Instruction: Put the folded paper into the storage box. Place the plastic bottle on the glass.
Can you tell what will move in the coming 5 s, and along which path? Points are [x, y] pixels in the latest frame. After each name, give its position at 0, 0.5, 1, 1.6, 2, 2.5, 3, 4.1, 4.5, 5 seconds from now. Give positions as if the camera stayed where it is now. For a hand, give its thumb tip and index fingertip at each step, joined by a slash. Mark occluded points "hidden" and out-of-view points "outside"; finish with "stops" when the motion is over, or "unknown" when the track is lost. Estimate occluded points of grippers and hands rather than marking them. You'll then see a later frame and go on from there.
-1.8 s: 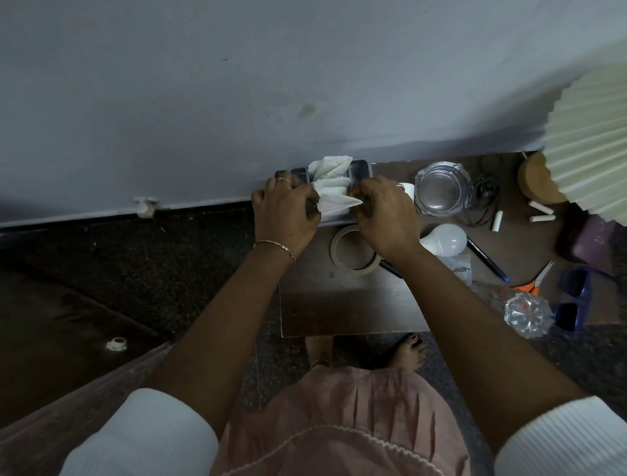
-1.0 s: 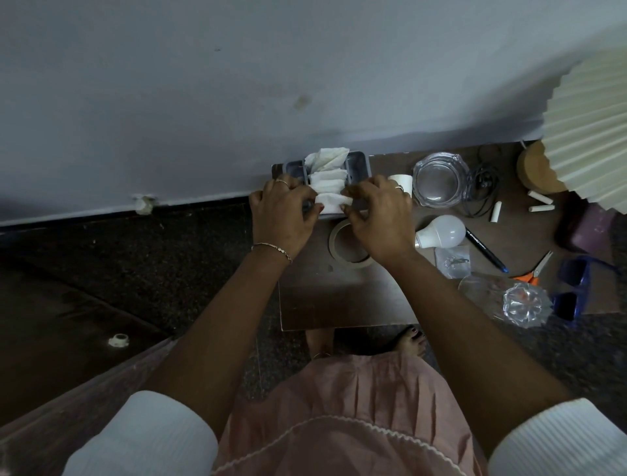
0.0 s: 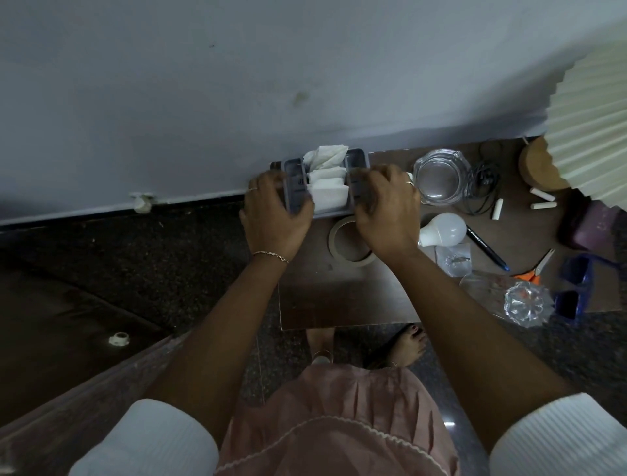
clear drinking glass: [509, 298] [509, 298] [509, 298] [509, 298] [509, 298] [515, 301] [489, 253] [465, 159] [460, 162] [464, 164]
left hand: [308, 198]/[286, 179] [277, 190]/[277, 186] [281, 206]/[275, 201] [409, 294]/[390, 281] [551, 338]/[542, 265] [538, 326]/[519, 282] [503, 292]/[469, 244] [481, 186]/[455, 144] [474, 188]/[448, 145] [476, 190]/[453, 146]
right hand: [362, 204]/[359, 176] [363, 208]/[362, 184] [375, 237]/[377, 208] [468, 333]/[457, 314] [508, 343]/[501, 327] [531, 299]/[507, 303] [510, 244]/[488, 236] [478, 206]/[483, 195] [473, 206]/[466, 194] [468, 199]/[465, 188]

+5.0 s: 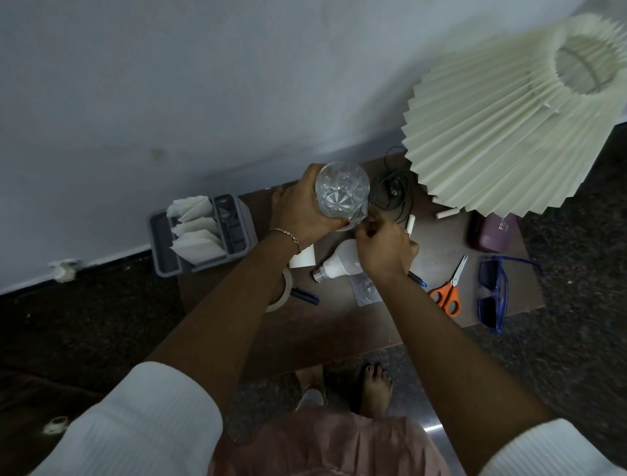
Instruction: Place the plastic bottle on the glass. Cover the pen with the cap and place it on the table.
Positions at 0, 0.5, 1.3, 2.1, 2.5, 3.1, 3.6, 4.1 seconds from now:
dark pen cap: [306, 296] [306, 296] [306, 296] [306, 296] [310, 297] [342, 292] [356, 286] [378, 303]
black marker pen: [417, 281] [417, 281] [417, 281] [417, 281] [417, 281] [417, 281] [389, 265] [467, 312]
left hand: [357, 218]/[334, 174] [354, 224]/[334, 175] [349, 225]/[324, 184] [294, 307]/[278, 285] [297, 306]/[304, 291] [340, 307]/[331, 294] [355, 284]/[349, 275] [377, 300]/[373, 292]
right hand: [365, 222]/[364, 210] [363, 218]/[367, 205] [357, 217]/[365, 206] [351, 312]/[354, 295] [364, 343]/[359, 327] [410, 299]/[411, 287] [407, 270]/[402, 261] [439, 305]/[447, 298]

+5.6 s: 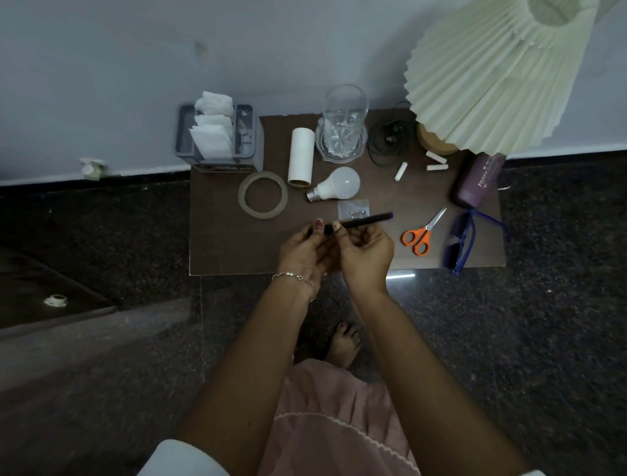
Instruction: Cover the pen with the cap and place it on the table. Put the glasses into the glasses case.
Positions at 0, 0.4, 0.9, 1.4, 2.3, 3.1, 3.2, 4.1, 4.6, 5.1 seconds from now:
dark pen cap: [319, 231] [254, 240] [230, 235] stops
black marker pen: [359, 222] [289, 241] [256, 235] stops
purple glasses case: [479, 179] [479, 179] [479, 179] [479, 179] [479, 179] [479, 179] [479, 179] [479, 179] [479, 179] [491, 165]
left hand: [323, 222]/[328, 221] [258, 235]/[254, 227] [226, 230]/[223, 229] [190, 198]/[189, 192] [199, 155]/[203, 151] [268, 220]/[242, 209] [298, 238]/[281, 220] [462, 257]/[452, 234] [489, 200]/[466, 185] [518, 194]/[479, 173]
right hand: [335, 225]/[340, 225] [313, 230]/[315, 232] [275, 236]/[275, 233] [279, 209]/[279, 201] [256, 179]/[266, 145] [319, 245]/[322, 216] [344, 261]/[347, 230] [505, 277]/[507, 252] [514, 208]/[502, 192] [507, 199]/[489, 185]

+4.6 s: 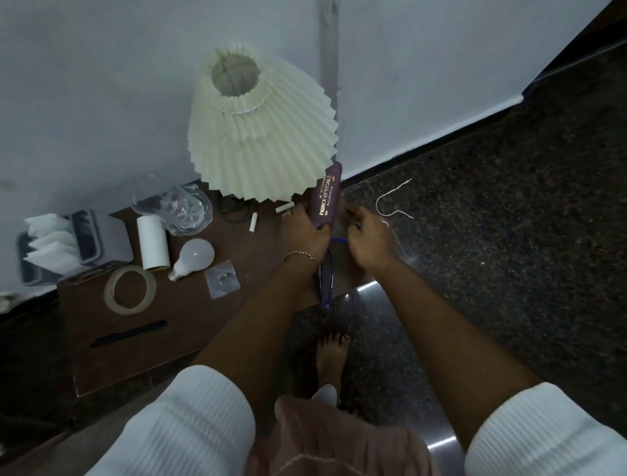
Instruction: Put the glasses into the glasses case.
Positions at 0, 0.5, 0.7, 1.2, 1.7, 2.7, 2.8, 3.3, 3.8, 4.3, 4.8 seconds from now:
purple glasses case: [326, 194] [326, 191] [332, 190] [367, 245] [284, 341] [205, 358] [206, 357] [176, 347] [190, 323] [176, 326] [174, 323]
left hand: [330, 226]/[314, 215] [345, 215]/[317, 202] [350, 220]/[324, 203] [363, 283]/[358, 277] [282, 371]/[271, 342] [177, 373]/[181, 368] [175, 372]/[183, 365] [126, 367]/[138, 367] [148, 337]/[156, 333] [140, 341]/[123, 333] [254, 330]/[250, 303]
right hand: [351, 227]/[343, 213] [345, 219]/[331, 209] [351, 224]/[339, 208] [377, 268]/[369, 265] [281, 382]/[273, 362] [184, 409]/[189, 382] [186, 405]/[192, 377] [199, 367]/[195, 358] [207, 334]/[206, 323] [217, 333]/[218, 323] [308, 324]/[311, 314]

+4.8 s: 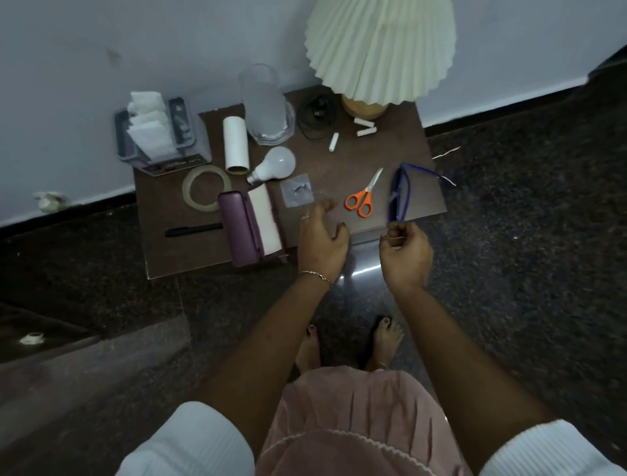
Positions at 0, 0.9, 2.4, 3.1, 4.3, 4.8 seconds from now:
blue sunglasses: [400, 194] [409, 189] [321, 190] [254, 224] [264, 218] [269, 224]
left hand: [343, 226]/[338, 204] [405, 200]/[394, 196] [306, 191]/[299, 190] [251, 239]/[248, 239] [220, 233]/[201, 237] [248, 222]/[259, 228]
right hand: [385, 235]/[388, 227] [412, 210]/[412, 209] [346, 175]/[354, 170] [279, 235]/[281, 219] [279, 237]/[280, 219] [283, 243]/[281, 229]

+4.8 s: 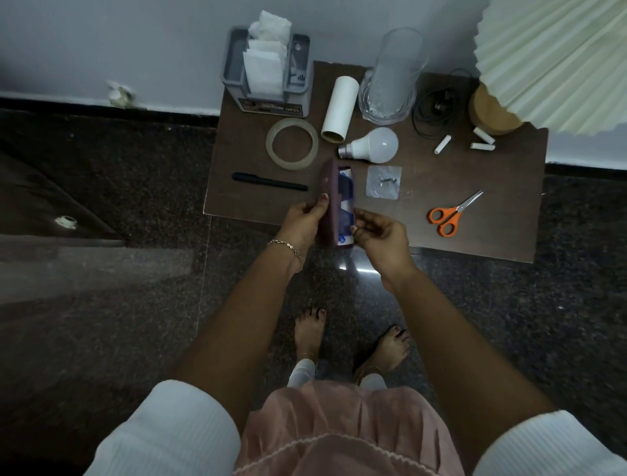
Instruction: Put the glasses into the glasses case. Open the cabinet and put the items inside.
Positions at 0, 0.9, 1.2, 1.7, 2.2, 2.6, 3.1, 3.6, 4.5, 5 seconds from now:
purple glasses case: [336, 203] [407, 215] [479, 216] [513, 206] [506, 205] stops
brown wooden cabinet door: hidden hidden hidden hidden hidden [420, 253] [420, 253] [420, 253] [418, 281] [464, 317]
left hand: [328, 198]/[336, 207] [416, 215]/[415, 222] [486, 225]/[475, 222] [493, 236]/[482, 214] [465, 228]/[471, 218] [403, 266]/[409, 266] [346, 288]/[347, 261] [339, 257]/[343, 241] [389, 298]/[387, 304] [446, 378]/[483, 340]
right hand: [354, 232]/[355, 216] [421, 234]/[421, 227] [490, 238]/[487, 230] [498, 239]/[502, 231] [515, 241]/[513, 233] [455, 279]/[456, 270] [372, 287]/[374, 272] [382, 250]/[369, 258] [407, 310]/[387, 319] [476, 375]/[451, 343]

